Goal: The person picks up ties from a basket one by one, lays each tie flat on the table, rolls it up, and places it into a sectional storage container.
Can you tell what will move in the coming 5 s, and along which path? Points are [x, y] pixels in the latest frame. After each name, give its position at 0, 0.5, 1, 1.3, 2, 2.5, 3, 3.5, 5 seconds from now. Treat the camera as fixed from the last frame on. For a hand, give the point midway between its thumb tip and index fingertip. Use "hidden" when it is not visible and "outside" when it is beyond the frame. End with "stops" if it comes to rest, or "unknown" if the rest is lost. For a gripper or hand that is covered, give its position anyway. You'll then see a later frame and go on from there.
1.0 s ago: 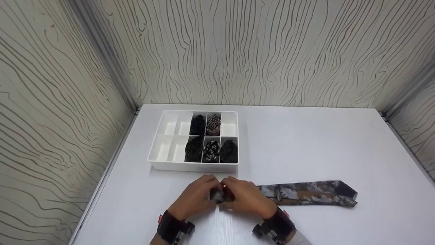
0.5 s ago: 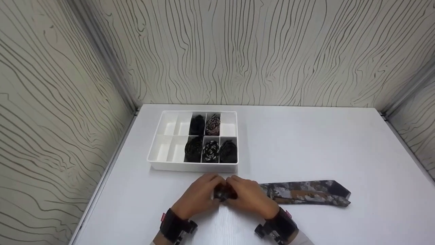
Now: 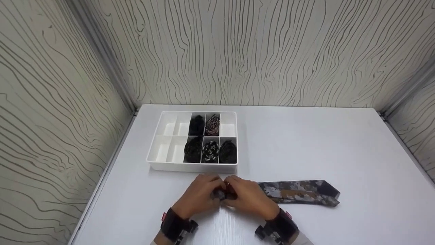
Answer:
gray and brown floral tie: [280, 192] [277, 191] [275, 190] [275, 190] [273, 190] [274, 190] [272, 187] [240, 193] [247, 195]
left hand: [229, 200] [230, 200] [229, 200] [229, 200] [233, 202] [239, 203] [241, 201] [244, 200] [252, 202]
right hand: [229, 201] [231, 201] [230, 198] [231, 200] [234, 202] [239, 204] [241, 201] [244, 200] [253, 202]

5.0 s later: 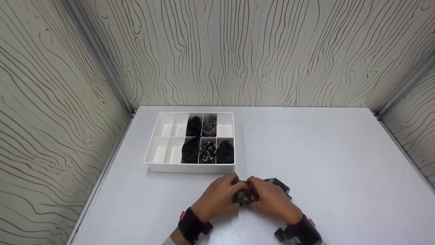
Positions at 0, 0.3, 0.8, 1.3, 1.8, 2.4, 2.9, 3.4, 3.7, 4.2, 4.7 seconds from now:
gray and brown floral tie: [245, 195] [245, 195] [246, 195] [246, 196] [245, 197] [242, 196] [237, 184] [233, 169] [226, 145] [222, 119] hidden
left hand: [250, 201] [251, 202] [250, 202] [251, 203] [254, 205] [248, 194] [244, 187] [242, 175] [233, 150] [228, 125] unknown
right hand: [250, 201] [250, 200] [249, 203] [251, 203] [251, 203] [254, 202] [248, 191] [245, 177] [242, 163] [238, 161] unknown

